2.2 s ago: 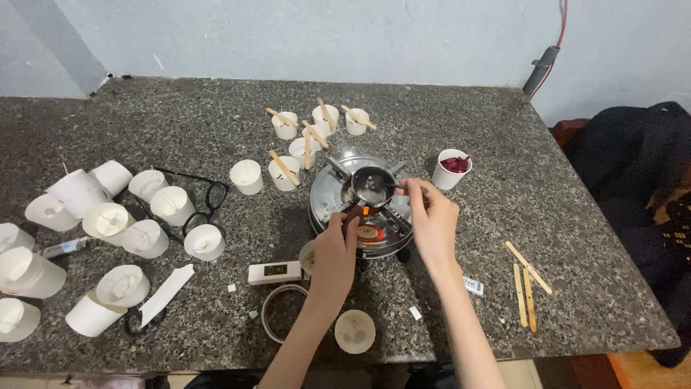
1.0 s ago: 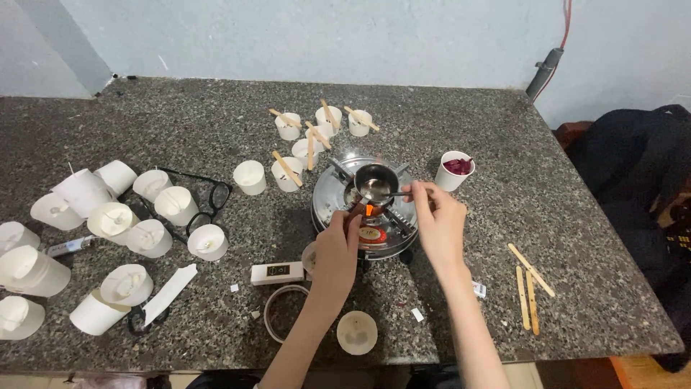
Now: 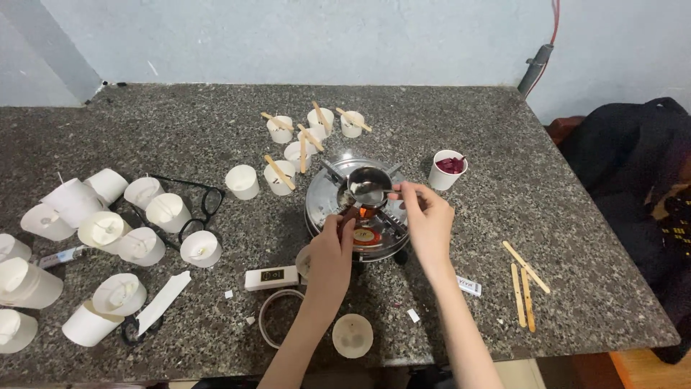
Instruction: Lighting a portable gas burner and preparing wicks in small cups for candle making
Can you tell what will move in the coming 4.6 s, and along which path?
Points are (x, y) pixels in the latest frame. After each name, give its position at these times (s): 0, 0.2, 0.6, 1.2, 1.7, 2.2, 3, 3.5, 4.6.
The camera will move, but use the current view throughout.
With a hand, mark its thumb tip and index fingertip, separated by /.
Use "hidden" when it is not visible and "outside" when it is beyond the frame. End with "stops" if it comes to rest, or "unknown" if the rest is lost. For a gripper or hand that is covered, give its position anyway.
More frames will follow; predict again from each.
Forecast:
right hand: (406, 185)/(392, 190) (414, 184)/(399, 187) (419, 181)/(401, 188) (417, 179)/(403, 183) (413, 180)/(400, 189) (418, 176)/(403, 179) (419, 173)/(402, 182) (408, 166)/(396, 174) (402, 178)/(394, 177)

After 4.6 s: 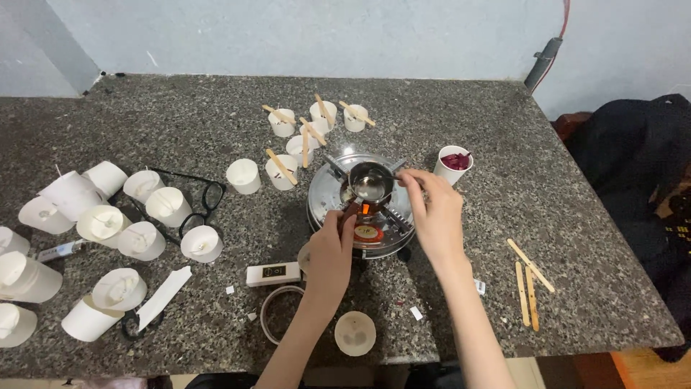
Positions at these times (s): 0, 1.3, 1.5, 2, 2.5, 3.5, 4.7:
metal spoon: (387, 178) (387, 180) (384, 187) (384, 187) (387, 188) (385, 195) (392, 195)
right hand: (408, 175)/(399, 175) (414, 180)/(402, 180) (408, 183)/(396, 184) (407, 182)/(396, 183) (409, 184)/(398, 185) (406, 190)/(396, 189) (403, 235)/(424, 233)

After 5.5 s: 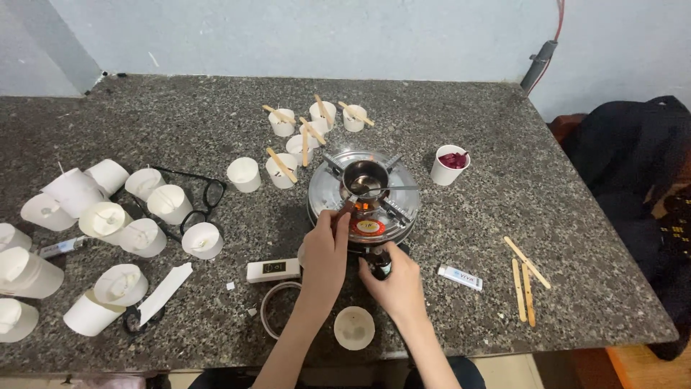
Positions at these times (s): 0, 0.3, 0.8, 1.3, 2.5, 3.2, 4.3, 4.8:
metal spoon: (389, 188) (389, 188) (389, 188) (389, 188) (378, 175) (379, 179) hidden (390, 186)
small dark glass bottle: (381, 263) (385, 263) (385, 260) (382, 262) (380, 267) (385, 265) (380, 157) (467, 154)
left hand: (346, 217)/(345, 225) (348, 219)/(346, 225) (345, 218)/(349, 230) (361, 230)/(347, 226) (340, 200)/(343, 215) (342, 202)/(345, 216) (354, 212)/(356, 225) (350, 214)/(354, 227)
right hand: (364, 262)/(370, 253) (365, 263)/(375, 256) (361, 263)/(376, 260) (366, 264)/(374, 259) (363, 263)/(368, 261) (368, 264)/(373, 260) (364, 157)/(373, 147) (457, 164)/(473, 159)

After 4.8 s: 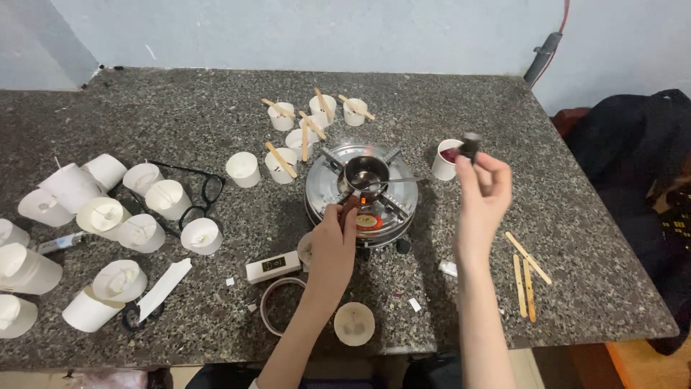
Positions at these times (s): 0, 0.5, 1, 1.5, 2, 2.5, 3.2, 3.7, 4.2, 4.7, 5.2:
small metal pot with wooden handle: (366, 176) (364, 176) (363, 174) (366, 174) (367, 173) (365, 174) (364, 175) (358, 194) (372, 233) (387, 259) (380, 255)
metal spoon: (392, 180) (392, 180) (392, 180) (385, 180) (390, 179) (390, 168) (389, 178) (384, 204) (394, 248) (399, 279) (399, 277)
small dark glass bottle: (469, 148) (449, 221) hidden hidden hidden hidden hidden (440, 213) stops
left hand: (350, 209)/(353, 222) (348, 208)/(350, 219) (347, 209)/(349, 218) (351, 210)/(353, 222) (350, 208)/(352, 218) (350, 209)/(351, 218) (345, 210)/(347, 222) (340, 237)/(340, 245) (347, 273)/(350, 280) (353, 290)/(351, 296) (350, 284)/(345, 287)
right hand: (458, 157)/(475, 153) (429, 219)/(450, 216) (416, 172)/(429, 162) (405, 165)/(398, 174) (423, 155)/(404, 173) (425, 160)/(405, 170) (425, 171)/(415, 164) (377, 241)/(376, 250) (424, 256)/(416, 251) (451, 264)/(443, 270) (453, 266)/(445, 267)

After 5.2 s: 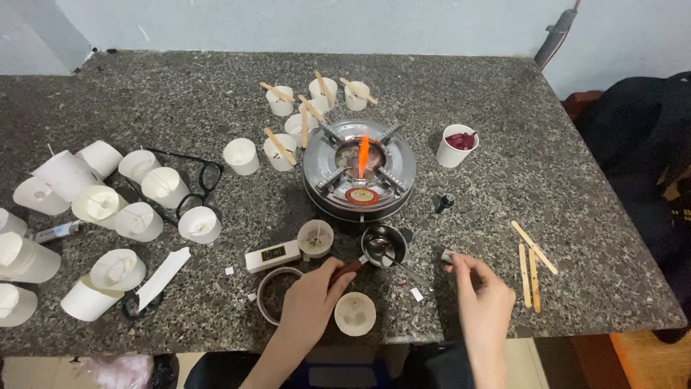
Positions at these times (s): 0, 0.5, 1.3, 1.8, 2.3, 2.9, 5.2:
metal spoon: (402, 268) (399, 271) (376, 277) stops
wide white paper cup with wick: (118, 270) (118, 270) (118, 270) (118, 270) (118, 270) (124, 270) (140, 258)
left hand: (352, 275)/(346, 278) (344, 275)/(335, 262) (372, 334)/(339, 294) (201, 234)/(196, 231) (175, 228)/(181, 224) (99, 264)/(89, 270) outside
right hand: (457, 258)/(449, 259) (470, 274)/(465, 269) (511, 276)/(503, 270) (506, 284)/(498, 275) (474, 283)/(467, 273) (494, 283)/(485, 276) (515, 285)/(507, 277)

